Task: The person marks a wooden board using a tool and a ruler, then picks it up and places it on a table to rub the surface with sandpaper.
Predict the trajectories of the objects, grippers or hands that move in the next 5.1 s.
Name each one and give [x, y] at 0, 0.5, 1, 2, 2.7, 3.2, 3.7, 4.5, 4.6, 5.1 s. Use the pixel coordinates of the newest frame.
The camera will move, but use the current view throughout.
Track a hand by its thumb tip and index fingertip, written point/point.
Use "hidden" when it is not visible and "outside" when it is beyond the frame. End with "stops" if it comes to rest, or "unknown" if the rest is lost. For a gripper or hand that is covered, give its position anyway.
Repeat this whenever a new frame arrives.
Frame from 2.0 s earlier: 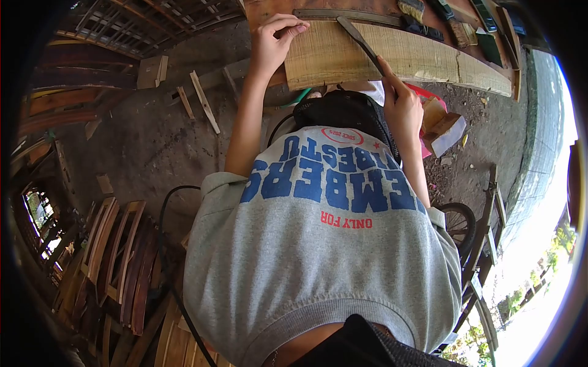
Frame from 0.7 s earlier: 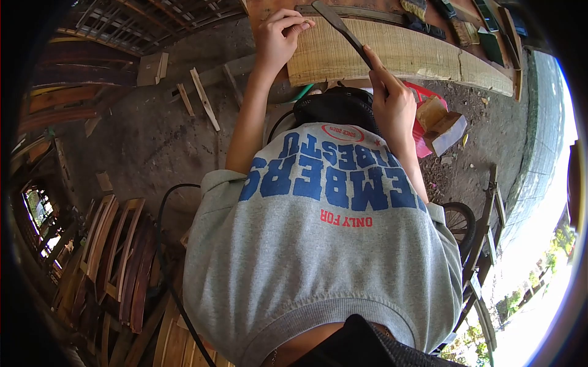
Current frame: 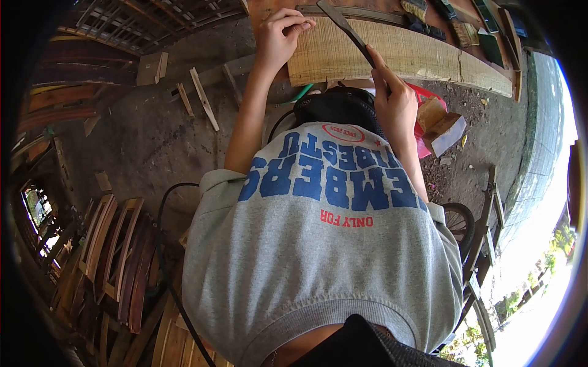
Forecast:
flat metal chisel-like tool: [356, 40] [357, 40] [355, 37] [351, 45] [345, 54] [352, 46] [346, 52] [348, 51] [361, 46] [367, 49]
right hand: [375, 74]/[371, 47] [375, 74]/[371, 47] [374, 75]/[370, 48] [369, 82]/[363, 54] [367, 84]/[359, 58] [369, 83]/[362, 56] [367, 84]/[360, 57] [369, 84]/[362, 57] [378, 83]/[372, 57] [382, 81]/[380, 59]

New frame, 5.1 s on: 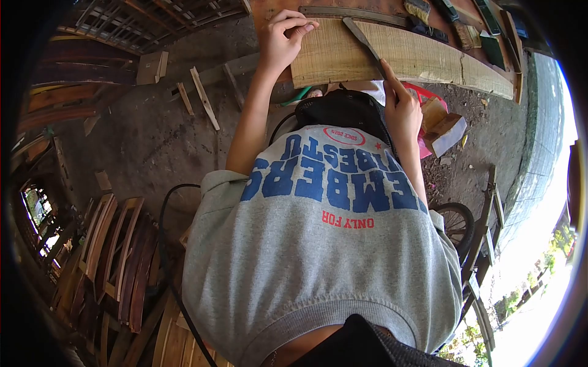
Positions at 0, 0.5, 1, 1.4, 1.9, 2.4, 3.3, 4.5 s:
flat metal chisel-like tool: [371, 52] [371, 52] [353, 51] [347, 55] [352, 52] [356, 53] [371, 53] [357, 51]
right hand: [386, 84]/[384, 62] [386, 82]/[384, 59] [370, 85]/[362, 59] [368, 83]/[359, 59] [369, 84]/[362, 58] [370, 88]/[365, 61] [382, 85]/[381, 62] [375, 86]/[370, 62]

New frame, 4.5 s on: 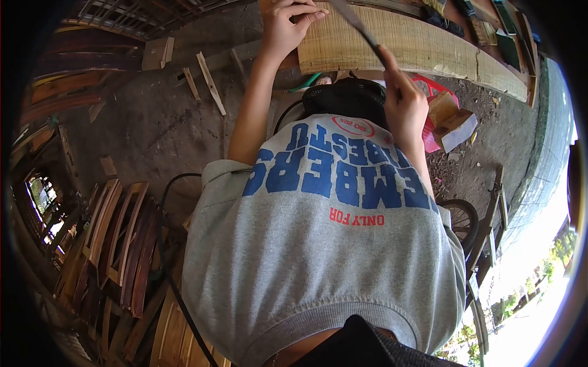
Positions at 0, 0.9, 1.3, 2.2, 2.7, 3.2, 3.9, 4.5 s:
flat metal chisel-like tool: [369, 39] [374, 41] [384, 44] [372, 41] [366, 41] [359, 44] [359, 45] [385, 45]
right hand: [386, 76]/[383, 51] [390, 75]/[387, 51] [397, 79]/[396, 54] [387, 78]/[385, 51] [382, 79]/[376, 51] [381, 78]/[375, 50] [381, 78]/[375, 52] [397, 79]/[395, 56]

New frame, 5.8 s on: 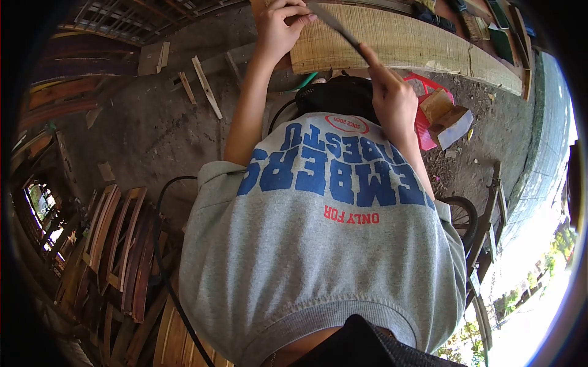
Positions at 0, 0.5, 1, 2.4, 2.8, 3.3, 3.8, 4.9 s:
flat metal chisel-like tool: [350, 39] [350, 46] [350, 45] [379, 42] [350, 47] [353, 43] [352, 45] [378, 42]
right hand: [374, 75]/[369, 46] [373, 76]/[365, 51] [374, 77]/[368, 51] [391, 73]/[391, 51] [374, 80]/[369, 52] [375, 77]/[366, 48] [377, 81]/[368, 53] [391, 78]/[391, 53]

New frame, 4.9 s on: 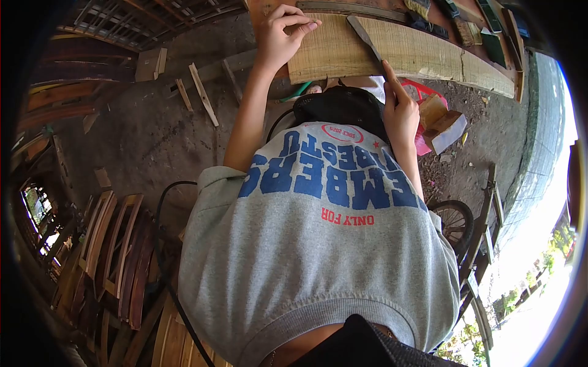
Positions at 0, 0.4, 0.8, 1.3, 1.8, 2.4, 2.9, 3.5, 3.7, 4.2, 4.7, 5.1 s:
flat metal chisel-like tool: [373, 51] [374, 52] [353, 49] [352, 50] [354, 47] [349, 52] [378, 43] [376, 50] [377, 50] [377, 42] [354, 53] [351, 51]
right hand: [386, 86]/[385, 62] [387, 86]/[386, 61] [370, 82]/[365, 56] [372, 83]/[366, 57] [372, 82]/[366, 55] [371, 83]/[364, 57] [390, 79]/[389, 55] [388, 81]/[387, 59] [389, 81]/[387, 59] [389, 80]/[387, 54] [374, 84]/[367, 58] [371, 80]/[365, 53]

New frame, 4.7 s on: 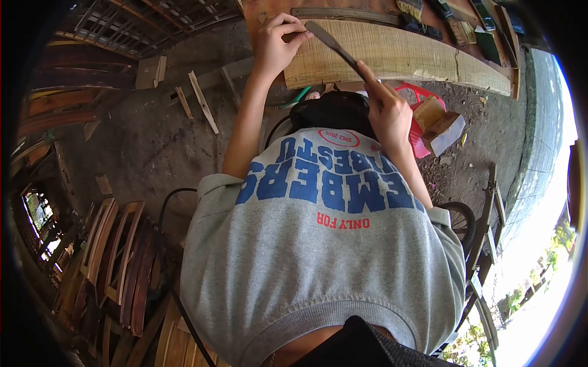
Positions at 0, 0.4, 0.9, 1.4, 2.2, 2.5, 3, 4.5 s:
flat metal chisel-like tool: [348, 58] [345, 56] [347, 58] [342, 61] [371, 54] [371, 54] [344, 56] [357, 53]
right hand: [369, 88]/[361, 62] [366, 85]/[359, 57] [366, 88]/[361, 60] [364, 93]/[358, 66] [383, 87]/[382, 64] [383, 85]/[382, 62] [366, 87]/[359, 59] [373, 85]/[367, 59]

